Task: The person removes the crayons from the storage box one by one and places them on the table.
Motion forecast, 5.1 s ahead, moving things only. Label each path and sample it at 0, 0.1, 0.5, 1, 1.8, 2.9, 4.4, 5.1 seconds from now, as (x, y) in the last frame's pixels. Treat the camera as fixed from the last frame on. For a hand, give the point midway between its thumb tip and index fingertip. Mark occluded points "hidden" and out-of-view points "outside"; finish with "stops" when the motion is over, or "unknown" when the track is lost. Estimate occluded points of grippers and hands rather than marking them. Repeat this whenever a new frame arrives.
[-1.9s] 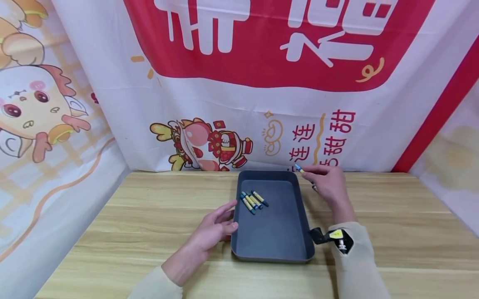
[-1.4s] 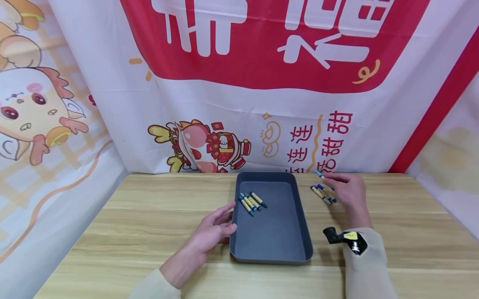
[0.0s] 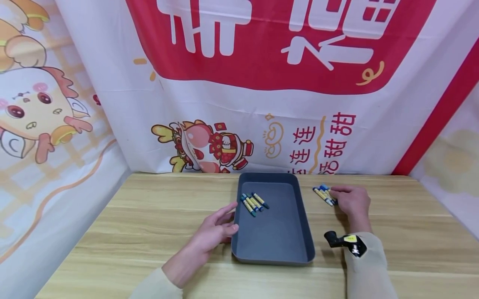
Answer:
right hand: (327, 188) (328, 189) (328, 182) (310, 170) (275, 167) (259, 180) (255, 195) (255, 195)

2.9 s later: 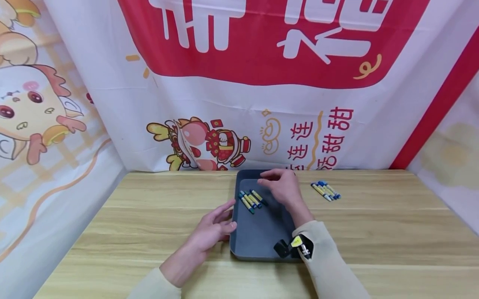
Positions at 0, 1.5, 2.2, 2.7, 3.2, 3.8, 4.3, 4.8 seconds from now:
dark blue crayon with yellow wrapper: (258, 197) (257, 196) (258, 196) (258, 190) (261, 188) (260, 183) (263, 178) (269, 173)
right hand: (257, 177) (253, 192) (253, 192) (254, 187) (256, 185) (257, 182) (259, 177) (265, 171)

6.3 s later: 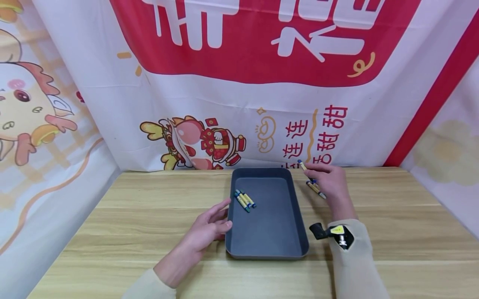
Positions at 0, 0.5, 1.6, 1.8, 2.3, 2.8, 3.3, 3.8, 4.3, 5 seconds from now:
dark blue crayon with yellow wrapper: (306, 170) (319, 173) (328, 182) (328, 183) stops
right hand: (301, 167) (314, 169) (325, 178) (326, 179) (326, 181) (327, 181) (326, 179) (317, 172) (303, 167) (283, 165)

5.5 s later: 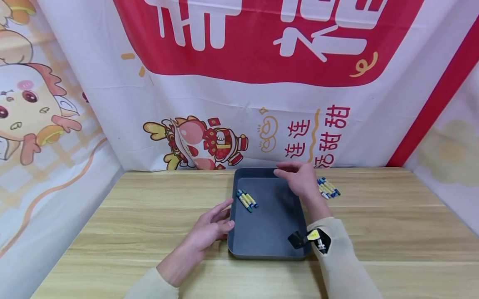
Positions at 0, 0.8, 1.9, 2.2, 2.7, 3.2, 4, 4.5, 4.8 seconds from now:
dark green crayon with yellow wrapper: (251, 199) (251, 199) (251, 199) (251, 198) (251, 197) (252, 196) (253, 187) (255, 185) (257, 181)
right hand: (273, 167) (254, 176) (249, 193) (250, 194) (248, 194) (250, 194) (252, 187) (253, 184) (256, 182)

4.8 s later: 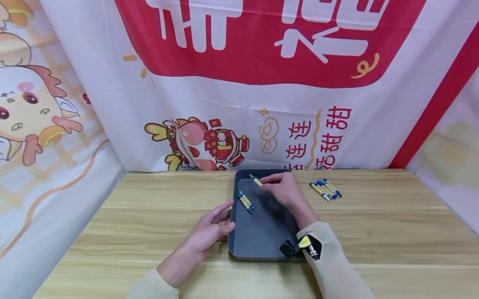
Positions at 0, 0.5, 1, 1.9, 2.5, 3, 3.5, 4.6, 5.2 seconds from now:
dark green crayon with yellow wrapper: (258, 182) (272, 175) (289, 170) (322, 169) (334, 179) (335, 184) stops
right hand: (257, 183) (271, 174) (288, 169) (321, 169) (332, 180) (335, 182) (336, 183) (336, 184) (331, 172)

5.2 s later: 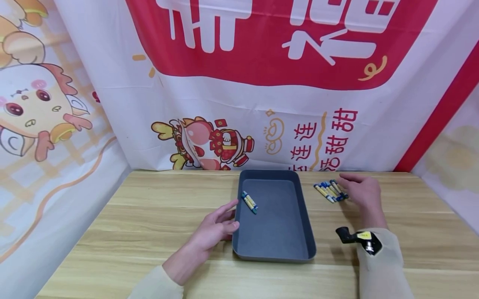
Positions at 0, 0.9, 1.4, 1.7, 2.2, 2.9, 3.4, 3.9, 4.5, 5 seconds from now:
right hand: (336, 174) (312, 164) (296, 165) (286, 166) (263, 170) (251, 179) (249, 187) (246, 196) (247, 196) (247, 190)

